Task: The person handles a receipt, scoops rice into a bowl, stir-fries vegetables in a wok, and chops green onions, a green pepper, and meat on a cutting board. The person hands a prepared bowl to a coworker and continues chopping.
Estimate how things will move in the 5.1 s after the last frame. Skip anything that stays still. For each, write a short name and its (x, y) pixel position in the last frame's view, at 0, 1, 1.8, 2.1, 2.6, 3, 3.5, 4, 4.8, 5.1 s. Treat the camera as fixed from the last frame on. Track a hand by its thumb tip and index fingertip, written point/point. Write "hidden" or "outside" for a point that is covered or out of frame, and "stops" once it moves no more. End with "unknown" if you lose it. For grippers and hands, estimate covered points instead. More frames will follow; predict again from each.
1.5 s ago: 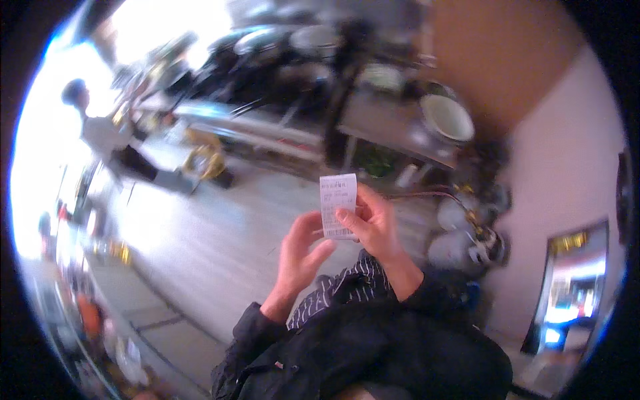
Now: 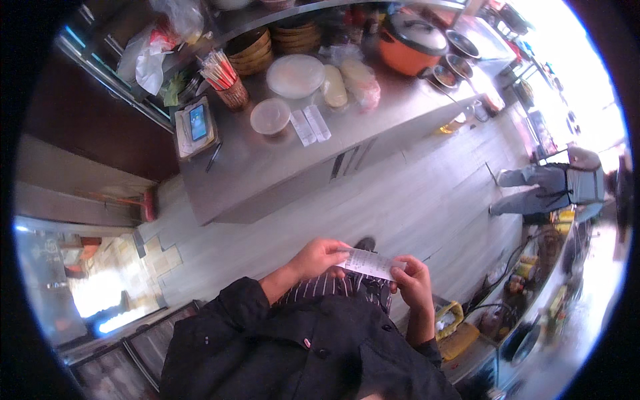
white paper receipt: (370, 264) (348, 140) (333, 120) (323, 113) stops
curtain panel with flower print: hidden hidden (37, 255) (37, 255) (37, 255) (37, 255) (37, 255) (37, 255) (28, 252) (27, 242)
left hand: (344, 256)/(353, 253) (320, 169)/(328, 166) (303, 183)/(305, 182) (306, 172)/(310, 171) (339, 241)/(346, 256) (295, 276)/(297, 286) (242, 296)/(250, 299) (235, 314)/(239, 313) (163, 310)/(165, 309) (126, 295)/(131, 296)
right hand: (392, 269)/(391, 261) (364, 126)/(363, 128) (329, 108)/(327, 106) (333, 99)/(328, 95) (320, 132)/(316, 134) (279, 172)/(278, 172) (198, 209)/(201, 209) (110, 245)/(108, 247) unknown

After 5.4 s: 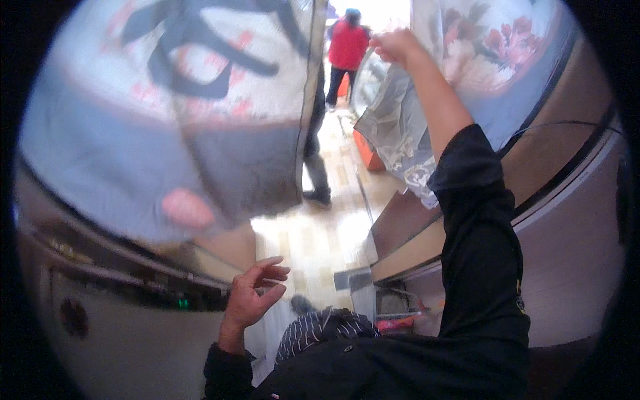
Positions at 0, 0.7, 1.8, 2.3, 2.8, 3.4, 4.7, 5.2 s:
curtain panel with flower print: (465, 85) (498, 97) hidden hidden hidden hidden hidden hidden
curtain panel with calligraphy: (185, 115) (163, 268) (221, 322) hidden hidden hidden hidden hidden
left hand: (279, 288)/(275, 261) (174, 279)/(146, 274) outside outside outside unknown
right hand: (369, 33)/(368, 38) (358, 20)/(356, 23) (329, 367)/(327, 366) outside outside outside unknown

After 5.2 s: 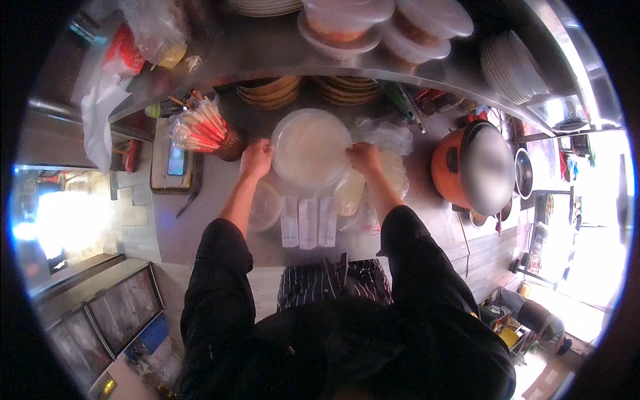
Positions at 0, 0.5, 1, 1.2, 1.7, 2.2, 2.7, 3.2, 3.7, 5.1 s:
large clear plastic tub lid: (311, 148) (307, 147) (307, 136) (307, 133) (294, 133) (290, 136) (287, 137) (311, 132) (382, 177) (388, 164)
left hand: (271, 149)/(267, 144) (264, 145)/(260, 145) (268, 156)/(264, 160) (264, 154)/(261, 152) (245, 149)/(245, 142) (240, 149)/(241, 144) (247, 156)/(250, 159) (245, 141)/(246, 142) (253, 142)/(250, 138) (299, 241)/(299, 237)
right hand: (345, 150)/(349, 155) (343, 134)/(348, 134) (308, 180)/(310, 184) (326, 166)/(328, 171) (322, 155)/(326, 155) (304, 161)/(305, 164) (293, 162)/(293, 168) (328, 141)/(323, 145) (406, 197)/(405, 196) unknown

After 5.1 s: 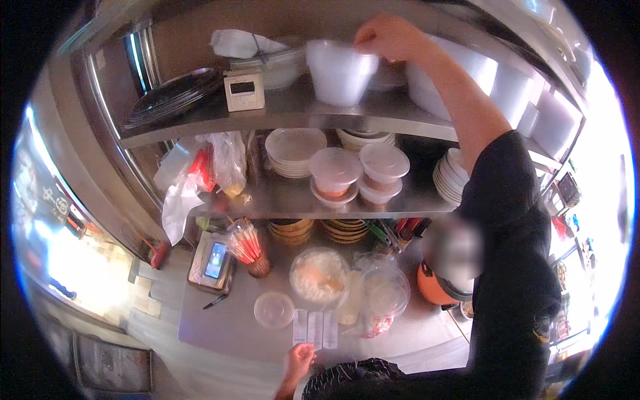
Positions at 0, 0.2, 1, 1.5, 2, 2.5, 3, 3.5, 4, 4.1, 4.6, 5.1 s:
wooden rice paddle: (321, 277) (321, 277) (321, 277) (321, 277) (330, 274) (321, 281) (323, 285) (340, 275) (330, 257) (334, 261) (310, 271) (321, 279)
clear plastic takeout bowl: (342, 58) (341, 57) (351, 99) (272, 306) (283, 256) (289, 252) (283, 252) (287, 266) (284, 267) (279, 263) (280, 254) (279, 255)
left hand: (313, 347)/(313, 345) (308, 342)/(309, 341) (303, 315)/(303, 305) (263, 325)/(267, 318) (274, 272)/(278, 270) (278, 266)/(288, 265) (274, 268)/(281, 265) (300, 284)/(271, 272) (277, 284)/(276, 284) (271, 279)/(272, 278) (268, 269)/(274, 264) (268, 270)/(277, 264)
right hand: (356, 50)/(358, 47) (352, 49)/(355, 44) (399, 91)/(392, 82) (337, 287)/(334, 280) (339, 275)/(337, 271) (328, 286)/(322, 283) (326, 287)/(320, 287) (353, 279)/(346, 275) (344, 268)/(339, 262) (344, 265)/(342, 264) (312, 270)/(314, 279) (326, 275)/(323, 282)

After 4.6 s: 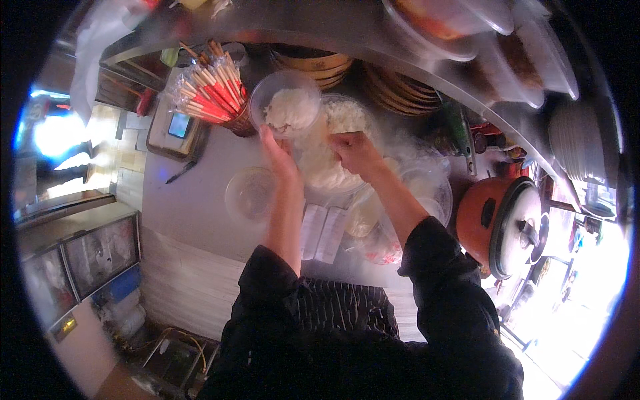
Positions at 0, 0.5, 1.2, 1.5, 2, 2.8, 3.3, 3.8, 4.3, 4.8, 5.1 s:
wooden rice paddle: (326, 138) (340, 156) (339, 156) (357, 158) (364, 149) (371, 155) (331, 177) (348, 176) (350, 136) (342, 150) (339, 161)
clear plastic takeout bowl: (285, 104) (283, 105) (280, 102) (280, 109) (332, 144) (291, 125) (301, 132) (284, 127) (326, 139) (321, 148) (313, 146)
left hand: (260, 127)/(273, 117) (258, 130)/(277, 117) (256, 133)/(275, 118) (259, 132)/(269, 121) (311, 163)/(306, 154) (270, 149)/(277, 144) (277, 151)/(284, 146) (264, 153)/(271, 144) (304, 165)/(302, 156) (298, 171)/(299, 164) (291, 169)/(293, 163)
right hand: (329, 139)/(329, 151) (349, 154)/(341, 160) (348, 154)/(341, 162) (373, 155)/(361, 158) (379, 163)/(372, 143) (389, 177)/(379, 167) (336, 183)/(334, 190) (360, 173)/(349, 172) (371, 172)/(369, 144) (364, 183)/(359, 154) (366, 184)/(356, 163)

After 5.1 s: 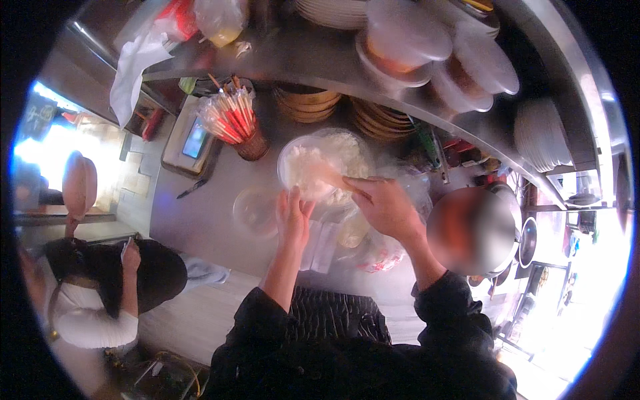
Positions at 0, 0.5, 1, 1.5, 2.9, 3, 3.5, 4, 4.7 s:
large clear plastic tub lid: (402, 208) (402, 208) (396, 217) (392, 226) (354, 183) (349, 177) (349, 177) hidden hidden
clear plastic takeout bowl: (311, 168) (267, 176) (308, 243) (323, 275) (330, 294) (331, 296) (336, 303) (425, 341) (459, 387)
small clear plastic lid: hidden hidden hidden hidden hidden hidden (389, 245) (439, 361) outside
left hand: (294, 187)/(294, 183) (251, 201)/(254, 192) (284, 258)/(293, 247) (298, 289)/(306, 276) (311, 312)/(313, 300) (311, 314)/(313, 300) (312, 320)/(318, 303) (418, 349)/(418, 336) (467, 383)/(461, 381)
right hand: (356, 194)/(347, 178) (366, 186)/(364, 166) (416, 238)/(417, 238) (420, 242)/(422, 244) (338, 199)/(336, 187) (332, 196)/(334, 186) (416, 256)/(414, 259) (442, 373)/(440, 371) outside

